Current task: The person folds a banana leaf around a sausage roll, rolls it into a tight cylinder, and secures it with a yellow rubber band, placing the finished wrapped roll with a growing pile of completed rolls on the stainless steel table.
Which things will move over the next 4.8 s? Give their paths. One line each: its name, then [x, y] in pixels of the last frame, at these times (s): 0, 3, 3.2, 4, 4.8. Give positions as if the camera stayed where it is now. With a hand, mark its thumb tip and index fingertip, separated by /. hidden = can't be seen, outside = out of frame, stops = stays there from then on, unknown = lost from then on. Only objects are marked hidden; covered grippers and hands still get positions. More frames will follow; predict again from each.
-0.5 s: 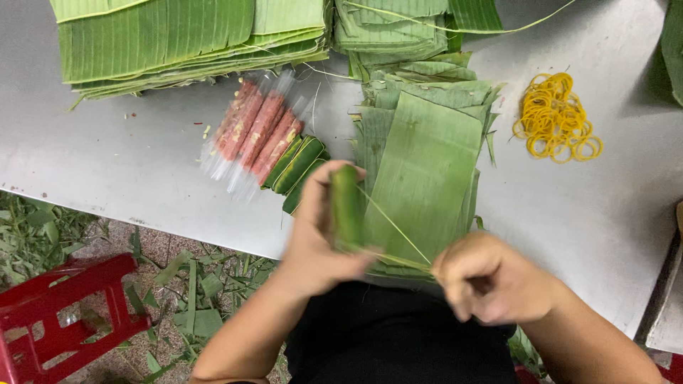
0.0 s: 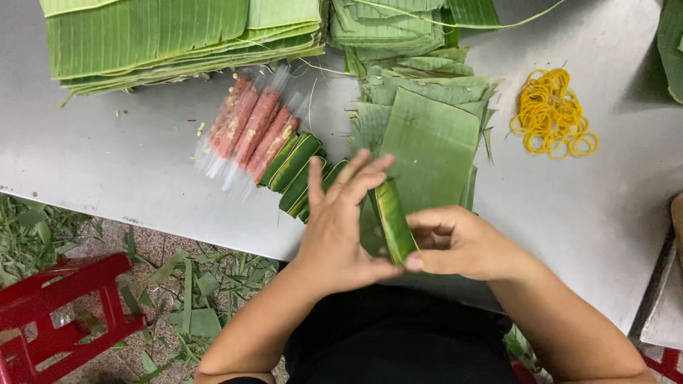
banana leaf wrapped roll: [394, 222] [325, 178] stops
long dark banana leaf strip: hidden [205, 189] [179, 178] [27, 245] [279, 175]
large light green banana leaf: [283, 13] hidden hidden [278, 39] [271, 45]
left hand: [410, 262]/[377, 179] [214, 198]/[216, 165] [134, 177]/[166, 147] [6, 232]/[21, 203] [221, 164]/[256, 142]

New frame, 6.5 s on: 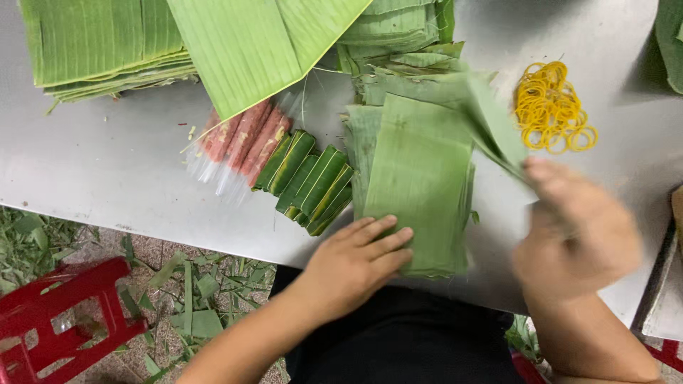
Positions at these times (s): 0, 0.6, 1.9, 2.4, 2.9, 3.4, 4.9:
rectangular banana leaf wrapper: [419, 179] [419, 179] [419, 179] [419, 179] [419, 179] [419, 179] [414, 202]
long dark banana leaf strip: [496, 128] [419, 173] [412, 178] [409, 167] [405, 177] [410, 178] hidden
left hand: [397, 274]/[406, 252] [256, 134]/[242, 124] [400, 251]/[397, 214] [394, 217]/[398, 196] [389, 268]/[391, 249] [401, 195]/[400, 182] [420, 212]/[398, 155]
right hand: [517, 180]/[510, 175] [410, 234]/[394, 217] [431, 247]/[427, 217] [423, 214]/[422, 189] [419, 217]/[410, 191] [423, 214]/[425, 187] [439, 204]/[435, 165]

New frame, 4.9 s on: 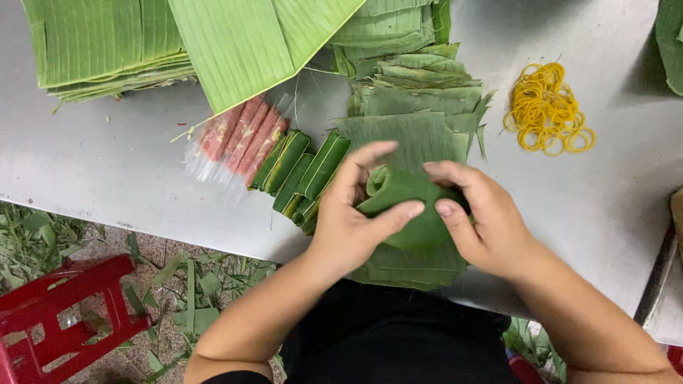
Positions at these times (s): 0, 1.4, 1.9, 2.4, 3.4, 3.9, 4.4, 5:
rectangular banana leaf wrapper: [411, 203] [420, 252] [425, 253] [428, 254] [433, 242] [425, 269] [397, 225] [391, 245]
yellow rubber band: hidden hidden hidden hidden [573, 135] [454, 212] [424, 269] [426, 215]
left hand: [417, 212]/[397, 156] [421, 269]/[417, 199] [415, 263]/[439, 246] [413, 284]/[436, 211] [426, 294]/[416, 195] [414, 314]/[412, 207] [400, 277]/[404, 175] [407, 283]/[372, 227]
right hand: [437, 205]/[433, 166] [418, 282]/[414, 222] [415, 280]/[417, 247] [446, 223]/[434, 213] [578, 139]/[572, 137] [464, 218]/[454, 231] [412, 277]/[425, 269] [419, 242]/[410, 184]

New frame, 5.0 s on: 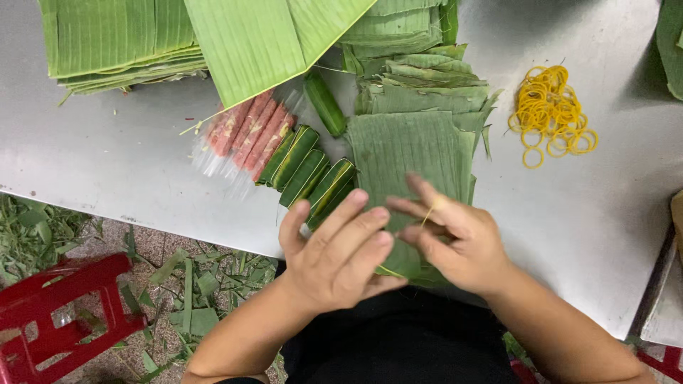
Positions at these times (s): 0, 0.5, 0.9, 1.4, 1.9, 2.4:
banana leaf wrapped roll: [324, 103] [324, 103] [324, 103] [324, 103] [323, 149] [322, 193]
rectangular banana leaf wrapper: [399, 240] [396, 257] [378, 236] [348, 283] [336, 86] hidden
yellow rubber band: [429, 215] [420, 262] [362, 236] [353, 279] hidden hidden
left hand: [409, 282]/[377, 224] [417, 306]/[397, 198] [396, 275]/[360, 192] [352, 322]/[359, 219] [317, 191]/[294, 139] [339, 209]/[296, 142]
right hand: [422, 242]/[413, 184] [416, 273]/[385, 219] [392, 290]/[380, 234] [381, 214]/[379, 214] [329, 108]/[340, 65] [335, 180]/[348, 149]

